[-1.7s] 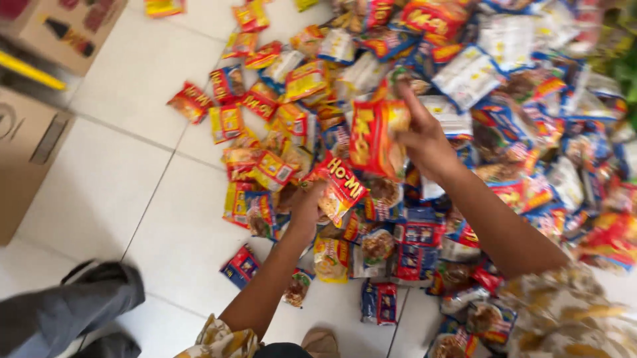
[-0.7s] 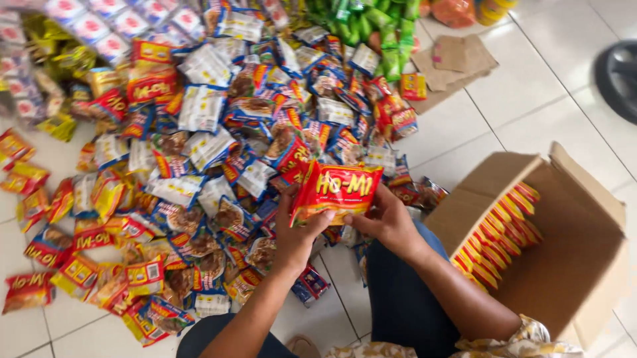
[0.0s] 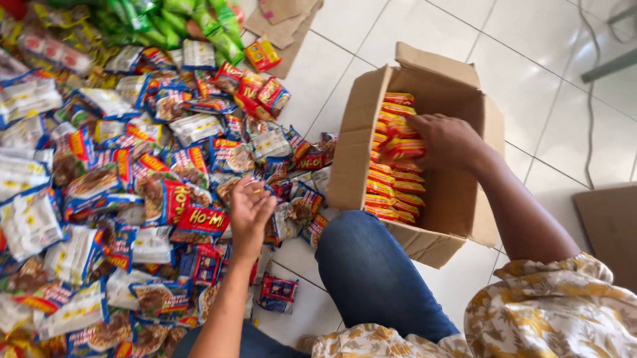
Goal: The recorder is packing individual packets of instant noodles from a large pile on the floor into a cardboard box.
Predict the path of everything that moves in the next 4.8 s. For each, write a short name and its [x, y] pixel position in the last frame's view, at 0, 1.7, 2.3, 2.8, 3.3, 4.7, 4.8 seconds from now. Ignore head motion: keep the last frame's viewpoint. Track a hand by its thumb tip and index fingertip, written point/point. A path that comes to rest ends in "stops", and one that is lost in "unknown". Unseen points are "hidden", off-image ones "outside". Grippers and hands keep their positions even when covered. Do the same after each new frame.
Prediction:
red Ho-Mi noodle packet: outside outside outside [153, 347] [175, 351] [154, 340] [162, 337]
left hand: [271, 199]/[252, 177] outside outside outside outside outside outside
right hand: [417, 165]/[410, 119] [324, 134]/[319, 133] [185, 319]/[176, 321] outside outside/[150, 357] outside/[130, 355] outside/[135, 350]

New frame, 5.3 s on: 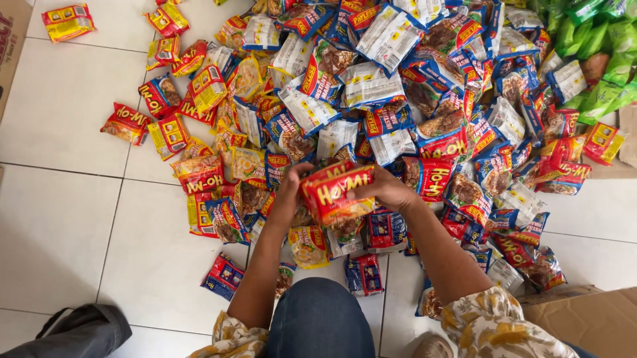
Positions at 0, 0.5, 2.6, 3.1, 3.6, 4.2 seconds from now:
red Ho-Mi noodle packet: [340, 196] [389, 206] hidden hidden hidden hidden
red Ho-Mi noodle packet: [323, 176] [392, 184] hidden hidden hidden hidden
blue and red noodle packet: [223, 276] [223, 276] [233, 259] [267, 217] stops
red Ho-Mi noodle packet: [199, 174] [199, 174] [199, 174] [199, 174] [192, 176] [201, 159]
left hand: [299, 177]/[314, 170] [390, 224]/[378, 166] [262, 252]/[224, 265] [282, 235]/[280, 219] [186, 188]/[182, 182] [208, 177]/[195, 168]
right hand: [350, 201]/[340, 180] [404, 236]/[382, 155] [565, 284]/[580, 274] [572, 264]/[576, 247] [391, 209]/[387, 193] [313, 189]/[308, 178]

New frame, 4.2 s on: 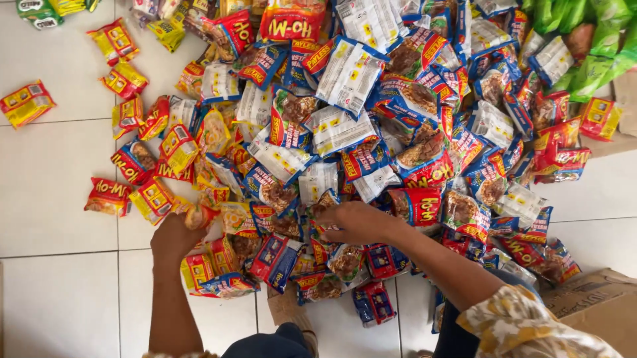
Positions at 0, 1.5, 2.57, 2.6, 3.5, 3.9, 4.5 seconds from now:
red Ho-Mi noodle packet: [197, 215] [302, 220] outside outside outside outside outside
red and yellow Ho-Mi noodle packet: [179, 149] [257, 189] outside outside outside outside outside
left hand: [209, 231]/[193, 223] [247, 184]/[244, 168] outside outside outside outside outside
right hand: [325, 237]/[317, 223] [310, 226]/[305, 201] outside outside outside outside outside

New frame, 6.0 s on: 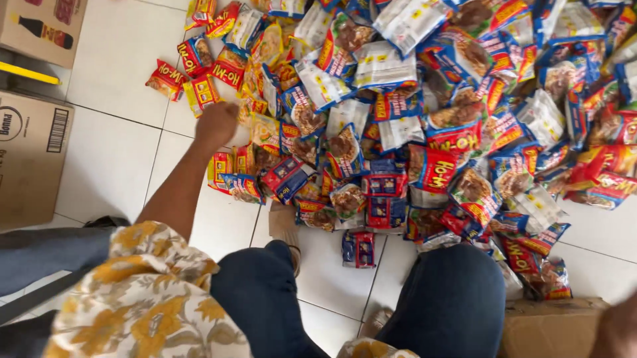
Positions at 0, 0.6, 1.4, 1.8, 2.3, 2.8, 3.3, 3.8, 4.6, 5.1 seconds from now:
red Ho-Mi noodle packet: [229, 69] [229, 69] [238, 79] [289, 96] [325, 134] [311, 121] [353, 102] outside outside outside
red Ho-Mi noodle packet: hidden hidden outside outside outside [471, 77] outside outside outside outside
left hand: [239, 108]/[240, 115] [232, 119]/[230, 119] [240, 92]/[234, 85] [276, 101]/[285, 92] [315, 137]/[326, 132] [304, 125]/[313, 116] [347, 104]/[353, 90] outside outside outside
right hand: [586, 275]/[578, 281] [352, 213]/[353, 200] [326, 111]/[326, 99] [329, 106]/[341, 80] [381, 3]/[392, 6] unknown

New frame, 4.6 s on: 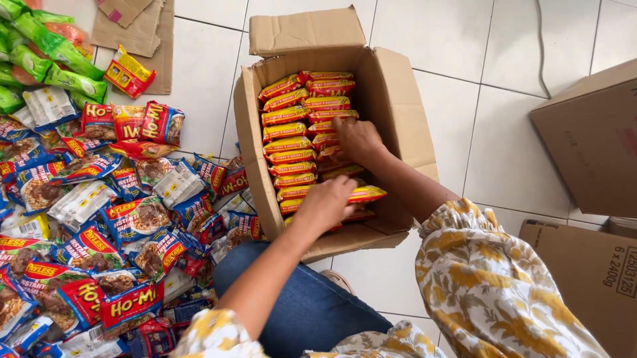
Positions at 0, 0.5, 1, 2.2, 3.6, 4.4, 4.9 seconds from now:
red Ho-Mi noodle packet: [360, 195] [345, 133] [352, 134] hidden hidden hidden hidden
red Ho-Mi noodle packet: [333, 121] [343, 108] [343, 108] hidden hidden hidden hidden
left hand: [352, 205]/[348, 190] [343, 160]/[349, 142] [357, 156]/[356, 144] outside outside outside outside
right hand: [337, 150]/[338, 125] [357, 96]/[372, 89] [373, 74]/[372, 78] [222, 186]/[218, 189] outside outside [57, 332]/[38, 330]

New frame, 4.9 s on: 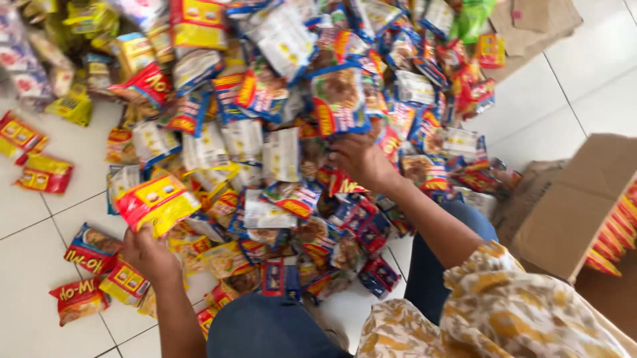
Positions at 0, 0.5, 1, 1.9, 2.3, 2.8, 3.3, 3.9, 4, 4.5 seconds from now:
red and yellow Ho-Mi noodle packet: [157, 204] [368, 189] [588, 215] outside outside outside outside outside outside hidden
red and yellow Ho-Mi noodle packet: [247, 201] [428, 168] [629, 198] outside outside outside [634, 284] [615, 267] [620, 275] hidden
left hand: [142, 228]/[143, 219] [318, 184]/[320, 188] [493, 186]/[480, 197] [555, 222]/[529, 217] [588, 255]/[585, 243] outside [569, 274]/[571, 266] [574, 269]/[586, 253] [571, 263]/[578, 253] [586, 263]/[580, 258]
right hand: [340, 160]/[336, 146] [421, 186]/[422, 156] [586, 211]/[608, 198] outside [635, 283]/[631, 273] outside [613, 297]/[626, 275] [570, 268]/[608, 243] [597, 272]/[635, 260] [594, 264]/[576, 258]

